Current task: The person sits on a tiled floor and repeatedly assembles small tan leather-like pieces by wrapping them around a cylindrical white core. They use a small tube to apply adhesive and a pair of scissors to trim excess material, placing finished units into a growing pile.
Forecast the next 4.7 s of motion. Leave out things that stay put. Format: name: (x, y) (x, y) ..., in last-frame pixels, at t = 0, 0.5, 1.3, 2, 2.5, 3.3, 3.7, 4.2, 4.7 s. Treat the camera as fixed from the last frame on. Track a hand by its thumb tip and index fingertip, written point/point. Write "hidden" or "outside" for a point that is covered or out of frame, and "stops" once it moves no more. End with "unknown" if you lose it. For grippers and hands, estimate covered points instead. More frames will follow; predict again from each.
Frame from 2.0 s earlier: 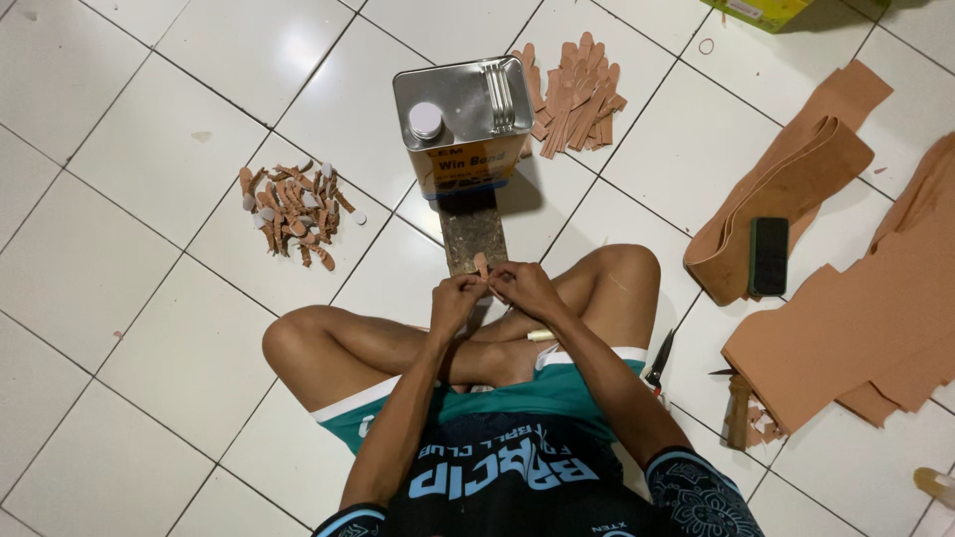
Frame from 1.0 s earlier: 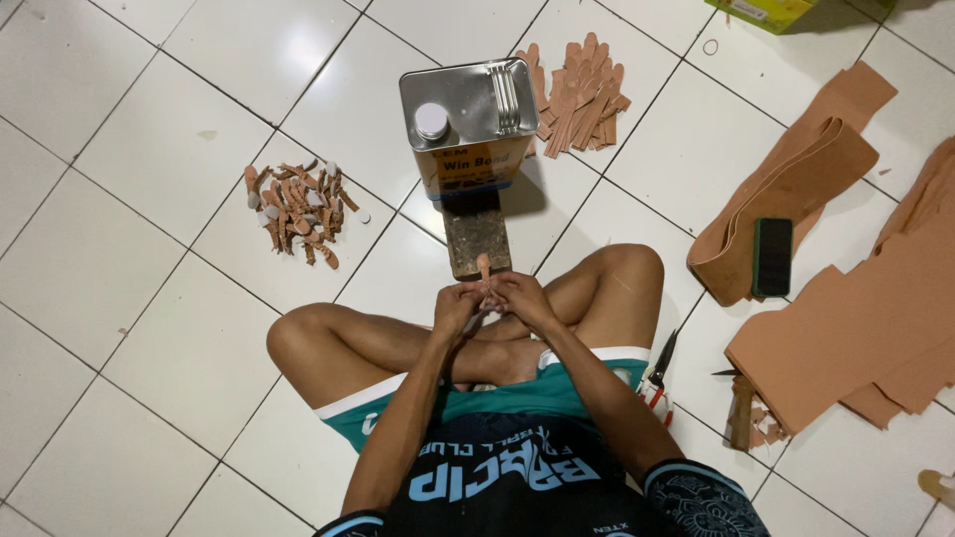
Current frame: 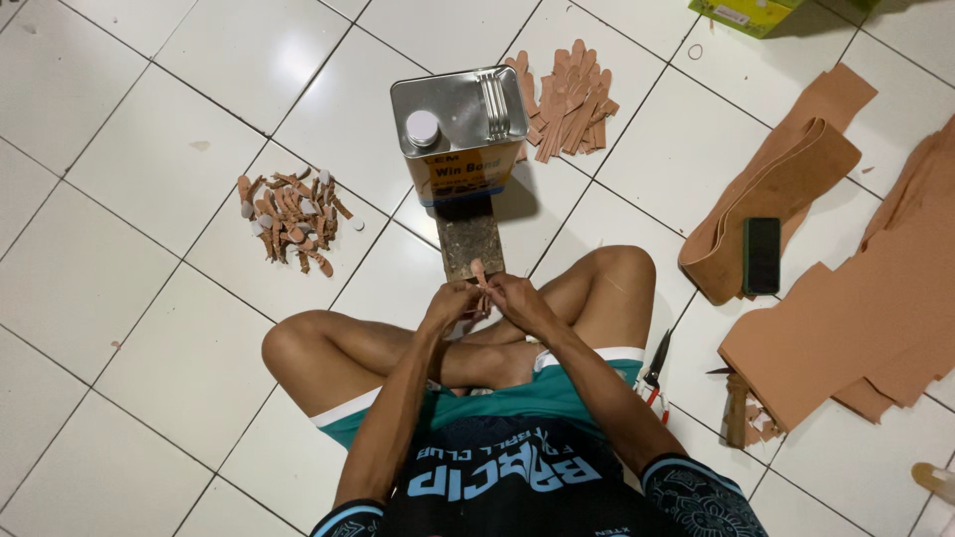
right hand: (487, 288)/(490, 285) (485, 295)/(485, 288) (490, 297)/(488, 287) (488, 291)/(495, 304) (490, 293)/(489, 294) stops

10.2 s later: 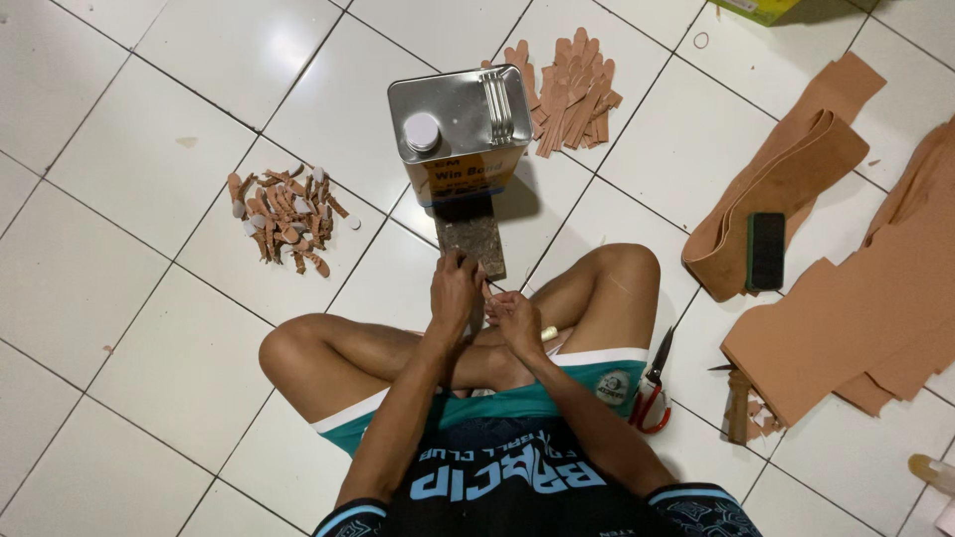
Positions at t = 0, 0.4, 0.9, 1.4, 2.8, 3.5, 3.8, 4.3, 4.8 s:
tan leather strip with rounded tip: (485, 291) (483, 286) (489, 280) (492, 324) (501, 319) (480, 293) (516, 319) (467, 281) (463, 281)
small cream thread spool: (548, 333) (548, 333) (548, 333) (548, 333) (552, 294) (556, 314) (526, 293) (533, 320) (543, 328)
left hand: (480, 271)/(473, 261) (472, 263)/(468, 262) (478, 292)/(480, 284) (486, 327)/(494, 326) (497, 325)/(504, 320) (480, 299)/(479, 290) (513, 332)/(513, 320) (460, 288)/(469, 283) (458, 284)/(464, 281)
right hand: (493, 299)/(493, 299) (492, 301)/(493, 301) (487, 292)/(503, 278) (508, 319)/(519, 303) (550, 316)/(553, 267) (539, 319)/(533, 303) (511, 305)/(513, 290) (505, 321)/(502, 312) (513, 329)/(510, 318)

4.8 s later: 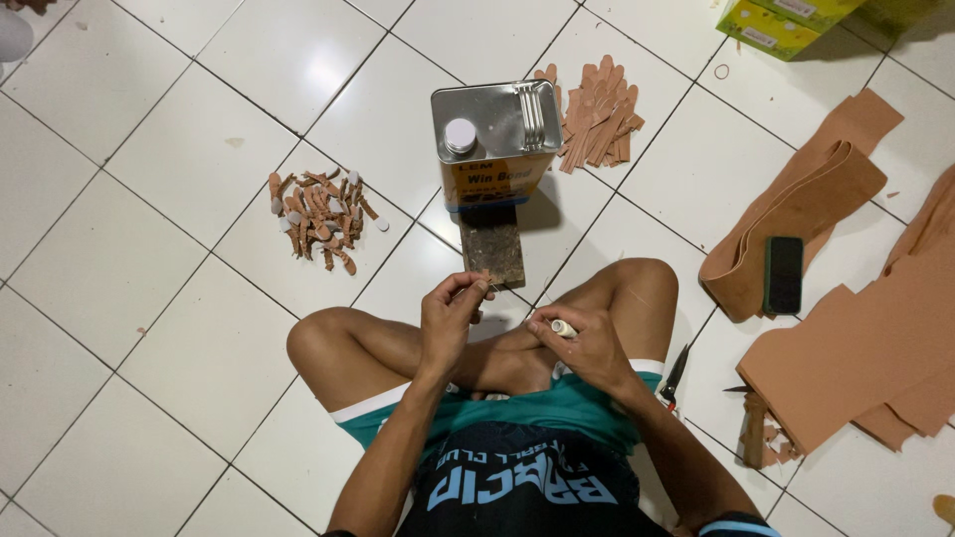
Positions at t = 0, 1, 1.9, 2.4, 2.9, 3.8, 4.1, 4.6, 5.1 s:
tan leather strip with rounded tip: (486, 280) (540, 315) (522, 285) (513, 270) (518, 286) (502, 267) (497, 261) (502, 275) (506, 269)
small cream thread spool: (563, 328) (578, 300) (549, 333) (558, 282) (545, 285) (521, 338) (559, 286) (545, 292) (533, 304)
left hand: (481, 282)/(487, 281) (534, 324)/(534, 314) (528, 341)/(531, 323) (511, 280)/(492, 234) (521, 295)/(513, 244) (518, 333)/(523, 249) (496, 272)/(479, 244) (508, 283)/(487, 263) (496, 278)/(502, 268)
right hand: (534, 327)/(530, 318) (545, 307)/(539, 299) (526, 344)/(529, 336) (542, 291)/(538, 278) (565, 282)/(552, 273) (521, 341)/(498, 320) (549, 296)/(542, 275) (521, 286)/(515, 271) (505, 292)/(504, 272)

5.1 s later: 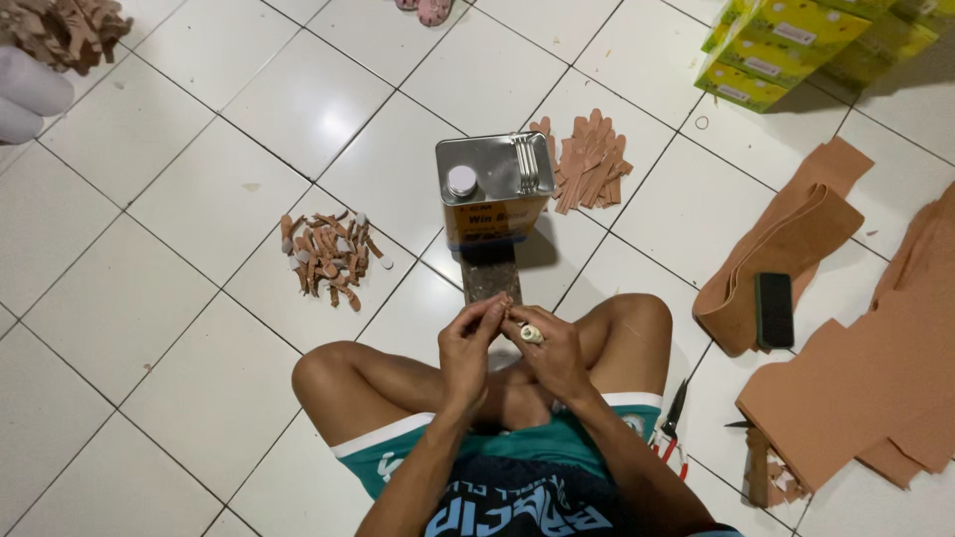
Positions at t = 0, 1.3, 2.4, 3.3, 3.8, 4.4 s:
tan leather strip with rounded tip: (506, 303) (416, 288) hidden hidden hidden hidden
small cream thread spool: (531, 334) (556, 348) (567, 363) stops
tan leather strip with rounded tip: hidden hidden hidden (528, 328) (501, 337) (503, 332)
left hand: (496, 311)/(502, 302) (388, 290)/(375, 278) (444, 360)/(443, 347) (486, 330)/(484, 327) (495, 310)/(487, 321) (493, 306)/(491, 322)
right hand: (505, 325)/(504, 305) (532, 339)/(526, 331) (577, 202)/(588, 202) (532, 319)/(534, 308) (503, 314)/(507, 320) (502, 302)/(508, 318)

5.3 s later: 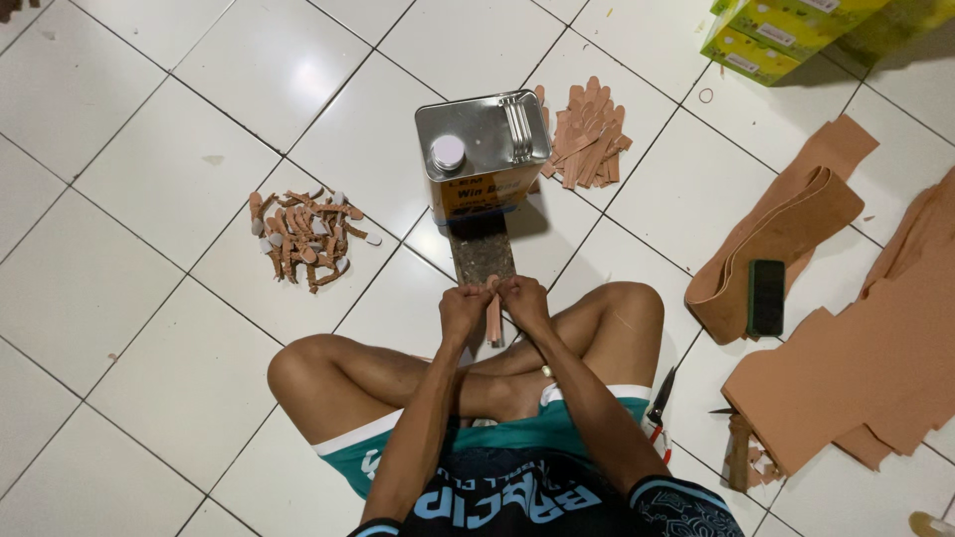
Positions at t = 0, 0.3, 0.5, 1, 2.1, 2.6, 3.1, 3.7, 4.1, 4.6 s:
right hand: (500, 284)/(503, 290) (497, 294)/(499, 298) (492, 296)/(494, 300) (494, 293)/(490, 304) (489, 296)/(492, 294) (490, 295)/(489, 295) (490, 300)/(486, 299) (493, 300)/(491, 302) (497, 296)/(498, 299) (491, 295)/(491, 308)

